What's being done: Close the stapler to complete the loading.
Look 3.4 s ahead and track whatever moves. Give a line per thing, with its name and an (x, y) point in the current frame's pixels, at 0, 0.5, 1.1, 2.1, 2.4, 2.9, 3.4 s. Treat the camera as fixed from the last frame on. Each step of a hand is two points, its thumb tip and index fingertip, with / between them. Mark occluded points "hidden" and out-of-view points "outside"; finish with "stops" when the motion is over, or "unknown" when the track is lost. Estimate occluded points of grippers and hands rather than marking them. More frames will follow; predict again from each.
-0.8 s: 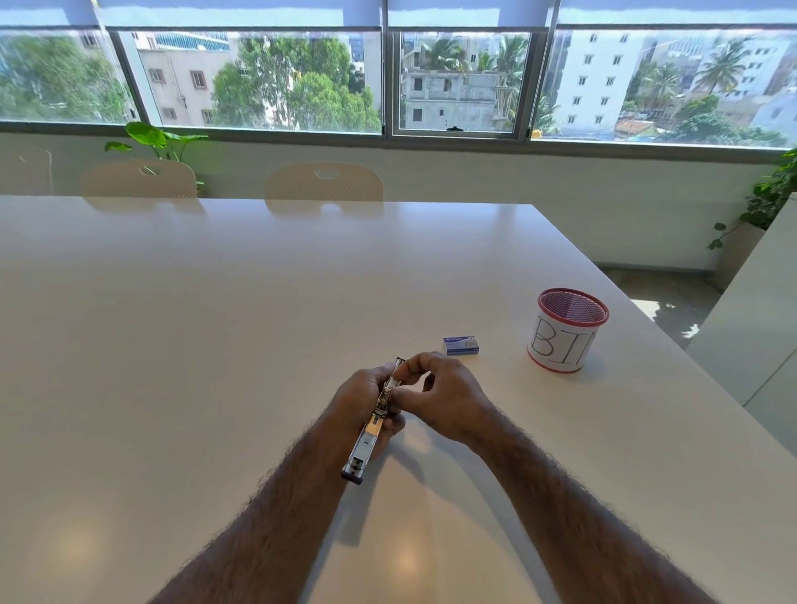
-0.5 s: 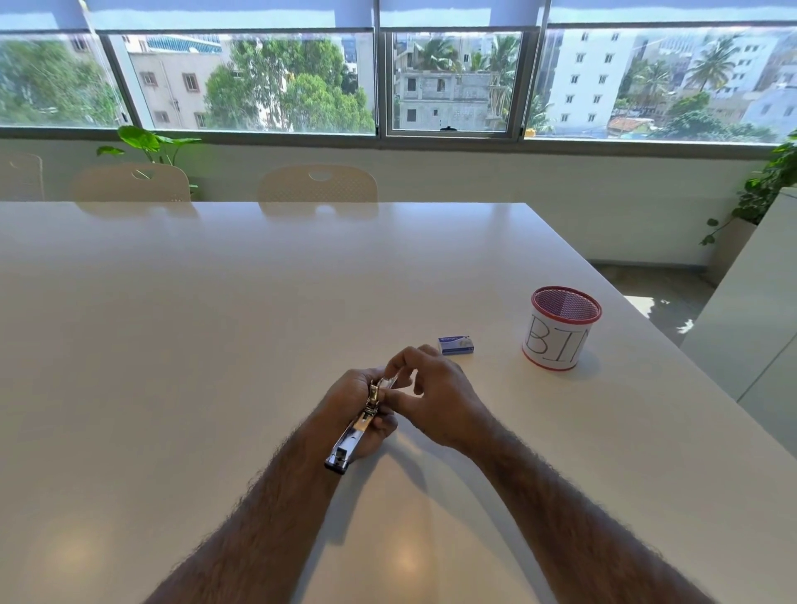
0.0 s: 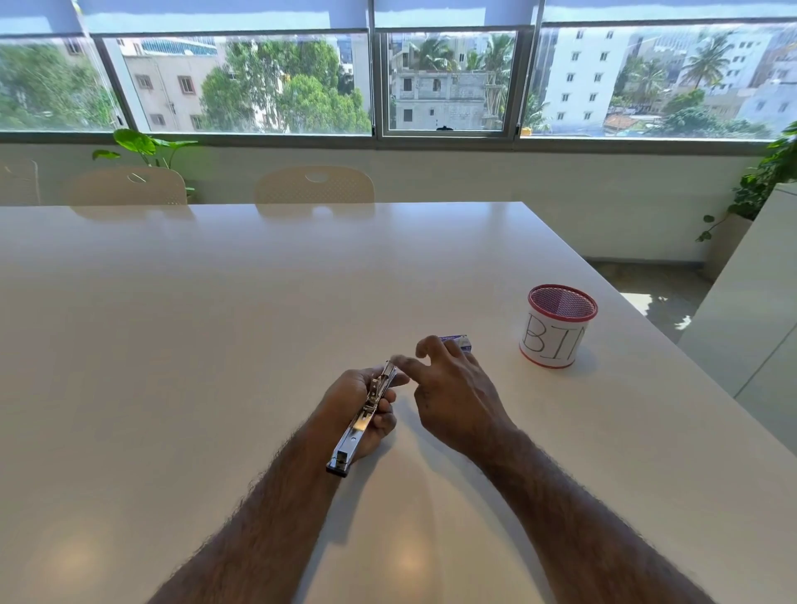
small metal stapler: (366, 412) (369, 418) (353, 408) (402, 379) (421, 374) (427, 382) (429, 382)
left hand: (385, 371)/(410, 382) (390, 372)/(397, 376) (355, 353)/(378, 361) (390, 363)/(406, 397) (412, 366)/(422, 406) (434, 378)/(431, 402) (435, 378)/(436, 401)
right hand: (426, 384)/(397, 354) (380, 381)/(382, 377) (374, 438)/(348, 401) (425, 333)/(381, 373) (441, 335)/(397, 361) (442, 342)/(408, 365) (441, 344)/(412, 367)

